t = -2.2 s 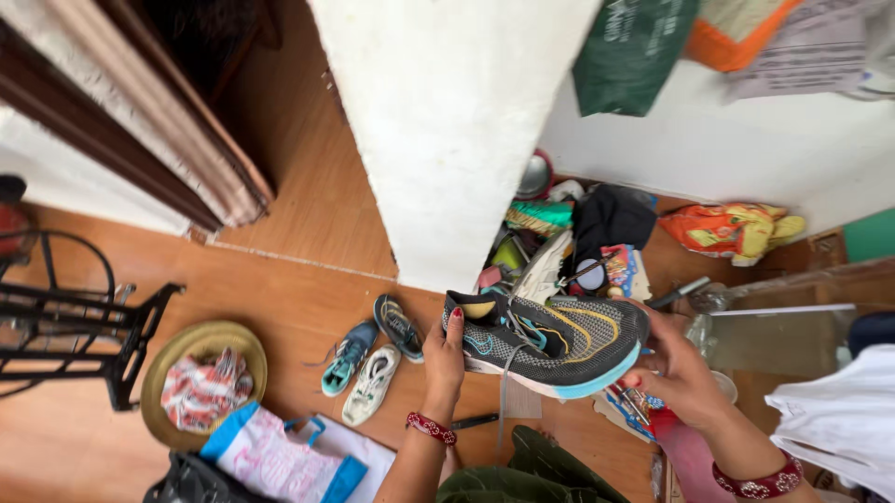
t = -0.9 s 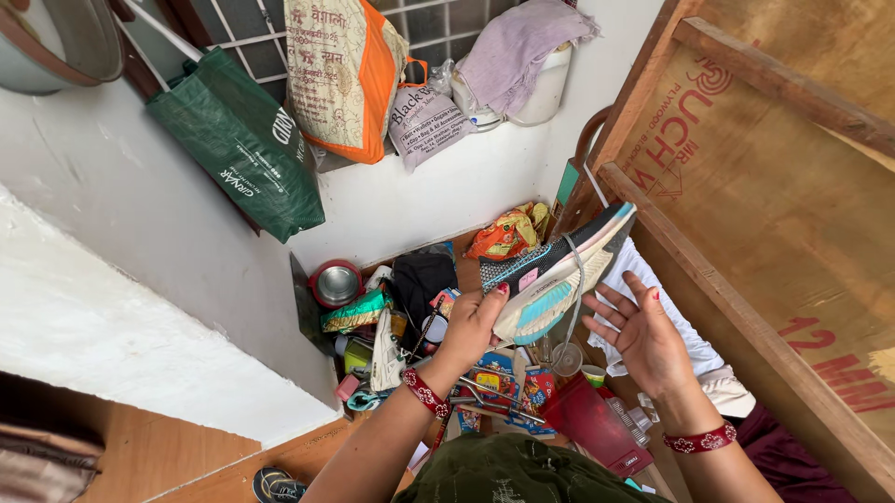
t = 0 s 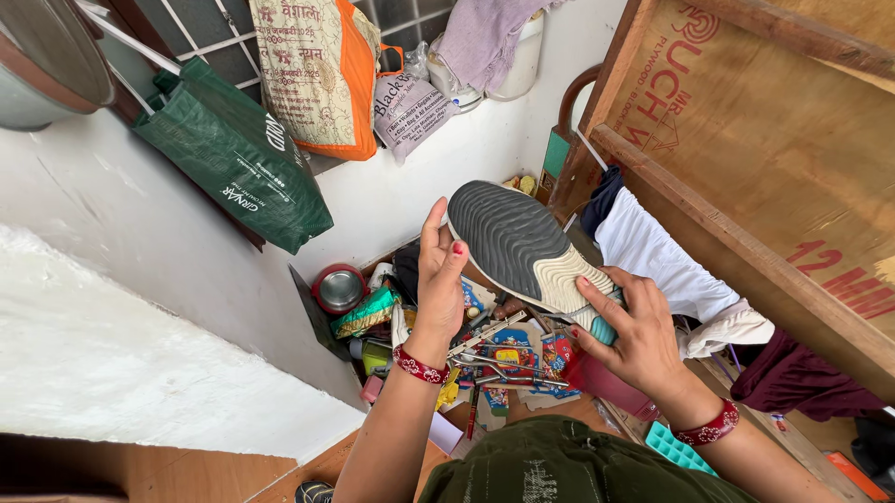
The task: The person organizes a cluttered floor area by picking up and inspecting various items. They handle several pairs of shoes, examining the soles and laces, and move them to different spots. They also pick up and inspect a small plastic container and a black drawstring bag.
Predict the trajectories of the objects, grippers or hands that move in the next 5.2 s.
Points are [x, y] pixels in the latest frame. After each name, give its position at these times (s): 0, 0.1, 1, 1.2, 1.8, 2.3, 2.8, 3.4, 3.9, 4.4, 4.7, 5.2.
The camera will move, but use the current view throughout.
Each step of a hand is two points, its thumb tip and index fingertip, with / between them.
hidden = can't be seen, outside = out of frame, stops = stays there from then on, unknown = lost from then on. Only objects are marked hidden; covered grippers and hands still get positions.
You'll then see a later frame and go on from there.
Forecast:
black running shoe with yellow and turquoise accents: [534, 261] [533, 264] [584, 235] [583, 241] [578, 253] [565, 242] [557, 275] [539, 279] [519, 271] [535, 277] [514, 262] [513, 270]
left hand: [466, 243]/[444, 201] [471, 245]/[446, 201] [572, 295]/[561, 238] [571, 288]/[560, 251] [559, 288]/[558, 283] [553, 239]/[545, 236] [581, 288]/[577, 277] [478, 260]/[524, 234] [447, 256]/[493, 229] [476, 238]/[514, 227] [453, 240]/[492, 220] [469, 246]/[484, 238]
right hand: [579, 331]/[584, 279] [576, 335]/[577, 284] [636, 283]/[601, 279] [636, 286]/[603, 281] [629, 288]/[591, 288] [612, 280]/[576, 279] [581, 299]/[585, 261] [595, 287]/[607, 280] [560, 311]/[560, 305] [594, 264]/[594, 259] [581, 269]/[578, 258] [569, 289]/[559, 276]

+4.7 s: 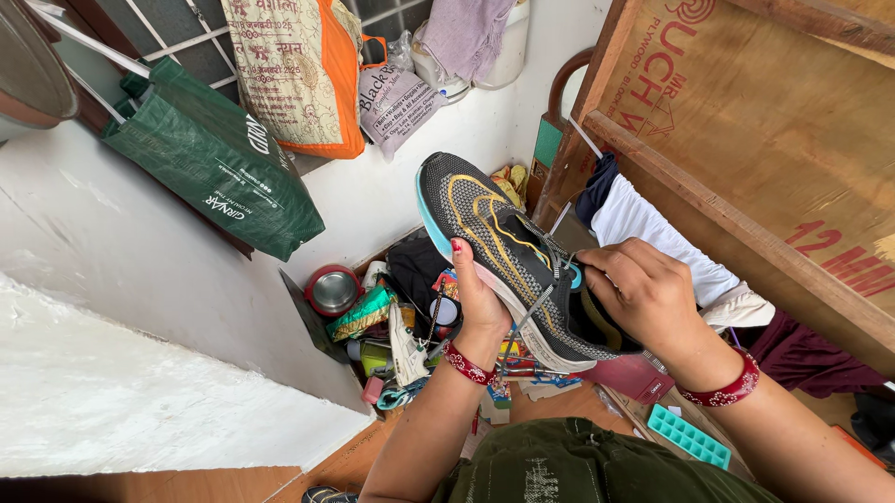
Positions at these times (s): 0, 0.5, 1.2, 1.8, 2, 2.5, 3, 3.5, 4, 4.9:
black running shoe with yellow and turquoise accents: [520, 263] [518, 271] [529, 290] [541, 328] [553, 334] [578, 299] [605, 303] [627, 305] [634, 302] [639, 301]
left hand: [454, 243]/[493, 218] [469, 247]/[483, 236] [424, 280]/[401, 252] [517, 310]/[532, 281] [547, 311]/[554, 292] [565, 291]/[564, 273] [593, 294]/[594, 276] [619, 317]/[606, 288] [624, 350]/[606, 334] [627, 324]/[619, 318]
right hand: [591, 268]/[589, 257] [581, 291]/[571, 278] [578, 288]/[566, 280] [591, 337]/[582, 325] [606, 339]/[594, 329] [640, 284]/[628, 273] [636, 290]/[621, 290] [654, 288]/[639, 283] [653, 282]/[640, 280] [690, 273]/[676, 272]

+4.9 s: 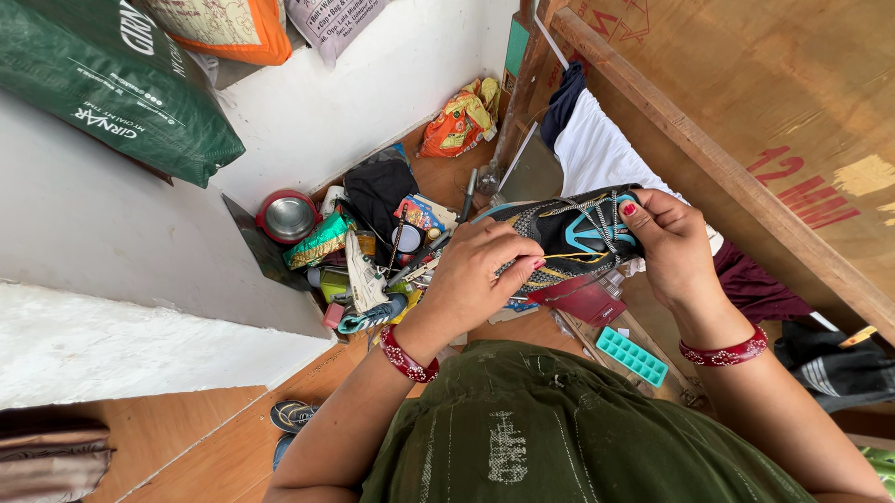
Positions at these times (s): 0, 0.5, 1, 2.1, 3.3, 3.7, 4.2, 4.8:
black running shoe with yellow and turquoise accents: [564, 238] [539, 227] [531, 246] [519, 248] [524, 233] [534, 234] [541, 239] [536, 256]
left hand: [539, 264]/[533, 257] [557, 281]/[548, 256] [524, 262]/[522, 252] [516, 274]/[506, 267] [517, 264]/[513, 255] [521, 274]/[506, 266] [526, 280]/[514, 274] [513, 282]/[509, 278]
right hand: [626, 205]/[612, 204] [614, 212]/[601, 207] [580, 221]/[582, 214] [560, 262]/[536, 229] [547, 262]/[536, 242] [561, 263]/[544, 242] [550, 271]/[550, 259] [556, 276]/[554, 266]

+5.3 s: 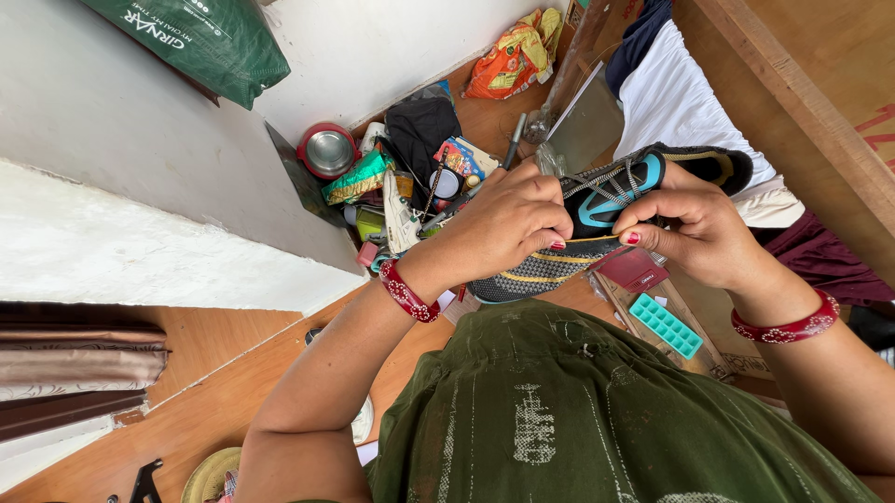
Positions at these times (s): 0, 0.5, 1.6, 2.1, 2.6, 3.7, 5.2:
black running shoe with yellow and turquoise accents: [594, 212] [634, 175] [541, 209] [463, 198] [334, 204] [356, 287] [335, 354]
left hand: [563, 248]/[558, 245] [538, 179]/[523, 155] [515, 221]/[508, 209] [455, 246]/[439, 220] [380, 279]/[371, 277] [350, 302]/[352, 302] [379, 363]/[378, 359]
right hand: [625, 239]/[619, 231] [628, 237]/[633, 221] [556, 235]/[551, 227] [476, 204]/[474, 194] [383, 214]/[363, 192] [360, 275]/[351, 260] [399, 287]/[393, 277]

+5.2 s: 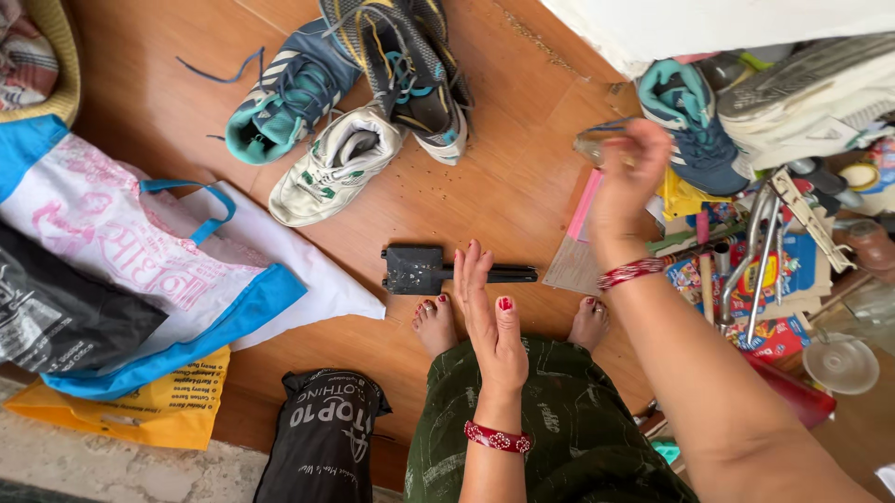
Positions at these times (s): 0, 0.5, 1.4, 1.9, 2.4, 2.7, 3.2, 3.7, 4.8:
white sneaker with green accents: [808, 105] [861, 61] [751, 231] [436, 139] [300, 60] [289, 56] [289, 56] [289, 56] hidden
left hand: [508, 300]/[489, 252] [622, 301]/[601, 226] [646, 297]/[636, 228] [433, 330]/[406, 261] [353, 350]/[342, 286] [367, 345]/[350, 284] [496, 335]/[459, 269] [315, 143]/[254, 115] unknown
right hand: [606, 146]/[633, 128] [755, 122]/[749, 144] [725, 301]/[734, 297] [523, 210]/[543, 193] [333, 44]/[329, 28] [370, 95]/[342, 26] [561, 162]/[569, 104] [718, 294]/[726, 257] unknown

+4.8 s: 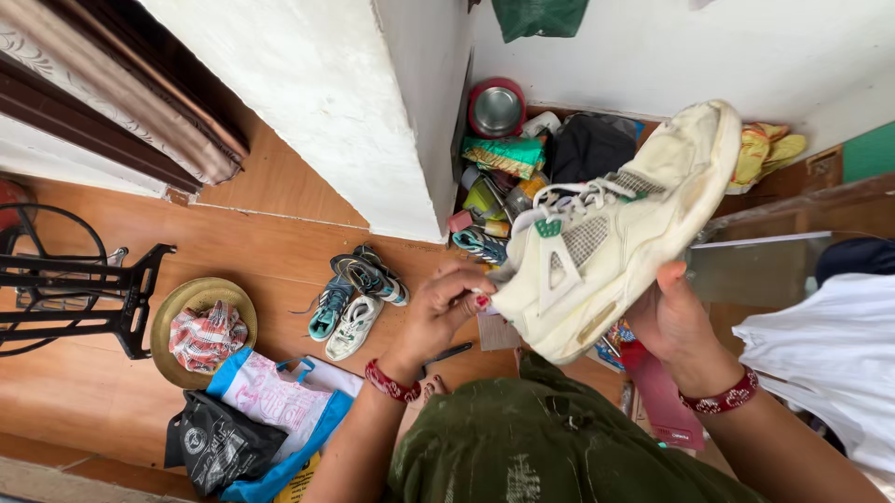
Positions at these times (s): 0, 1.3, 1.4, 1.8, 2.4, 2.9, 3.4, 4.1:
white sneaker with green accents: [615, 235] outside outside outside outside outside outside outside
left hand: [485, 298]/[490, 289] outside outside outside outside outside [779, 238]/[827, 276] outside
right hand: [684, 268]/[621, 223] outside outside outside outside outside outside outside

